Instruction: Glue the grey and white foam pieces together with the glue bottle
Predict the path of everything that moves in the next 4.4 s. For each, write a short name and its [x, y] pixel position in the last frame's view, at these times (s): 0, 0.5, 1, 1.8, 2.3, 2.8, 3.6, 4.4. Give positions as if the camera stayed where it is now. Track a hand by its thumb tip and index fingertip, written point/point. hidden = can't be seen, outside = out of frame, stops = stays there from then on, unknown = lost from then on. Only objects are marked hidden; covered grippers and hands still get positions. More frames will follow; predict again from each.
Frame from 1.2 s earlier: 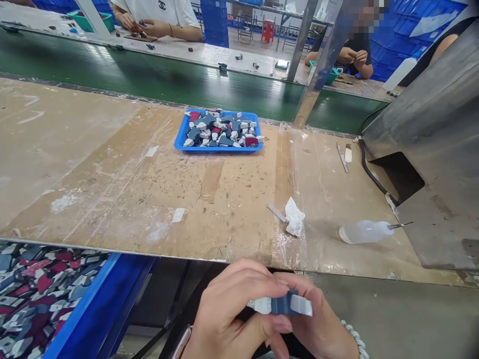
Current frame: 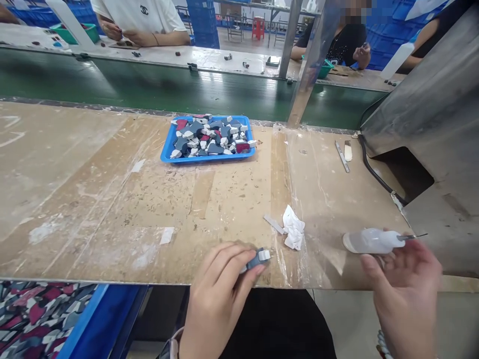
grey and white foam piece: [254, 260] [260, 264] [262, 260] [264, 270] [264, 271] [261, 269] [256, 265] [265, 258]
translucent glue bottle with needle tip: [371, 241] [379, 257] [371, 266] [350, 289] [337, 285] [337, 285] [355, 259] [342, 268]
left hand: [256, 262]/[258, 258] [256, 267]/[259, 268] [258, 268]/[265, 266] [252, 283]/[267, 286] [250, 288]/[267, 287] unknown
right hand: [360, 252]/[400, 236] [359, 263]/[380, 249] unknown

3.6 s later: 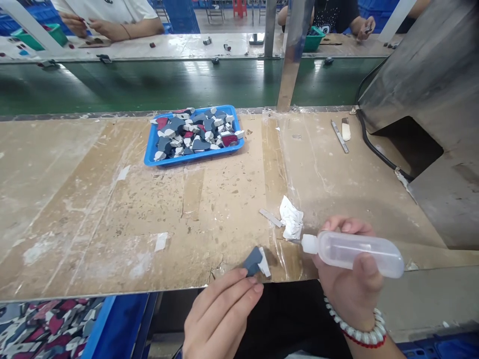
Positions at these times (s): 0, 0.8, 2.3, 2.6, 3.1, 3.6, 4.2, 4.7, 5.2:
grey and white foam piece: [254, 262] [262, 255] [256, 252] [255, 254] [260, 263] [277, 335] outside outside outside
translucent glue bottle with needle tip: [355, 252] [339, 264] [324, 295] [352, 291] [377, 236] [372, 234] stops
left hand: [248, 289]/[261, 289] [258, 262]/[262, 257] [248, 254]/[258, 258] [247, 255]/[257, 259] [246, 272]/[257, 260] outside/[268, 315] outside/[304, 351] outside outside/[305, 353]
right hand: [359, 254]/[347, 238] [323, 263]/[326, 249] [300, 310]/[315, 273] [319, 284]/[348, 266] [378, 238]/[385, 214] [375, 324]/[338, 288] outside outside [301, 355]/outside

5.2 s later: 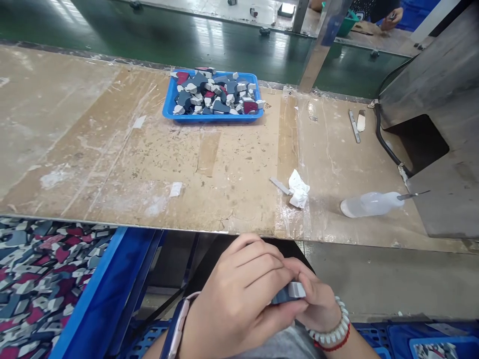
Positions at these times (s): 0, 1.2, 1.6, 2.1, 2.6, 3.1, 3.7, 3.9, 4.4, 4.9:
grey and white foam piece: [287, 293] [294, 322] [285, 304] stops
left hand: [309, 301]/[299, 281] [322, 349]/[314, 311] [314, 329]/[304, 294] [314, 325]/[303, 292] [315, 330]/[304, 293] [312, 333]/[303, 293] [309, 326]/[303, 293] [310, 323]/[305, 293] [309, 320]/[307, 293] [308, 320]/[307, 294]
right hand: [299, 278]/[260, 292] [291, 318]/[267, 307] [298, 304]/[272, 270] [300, 303]/[273, 268] [294, 316]/[272, 269] [298, 306]/[272, 264] [295, 299]/[271, 261] [298, 303]/[271, 265] [295, 302]/[261, 280] [295, 301]/[261, 281]

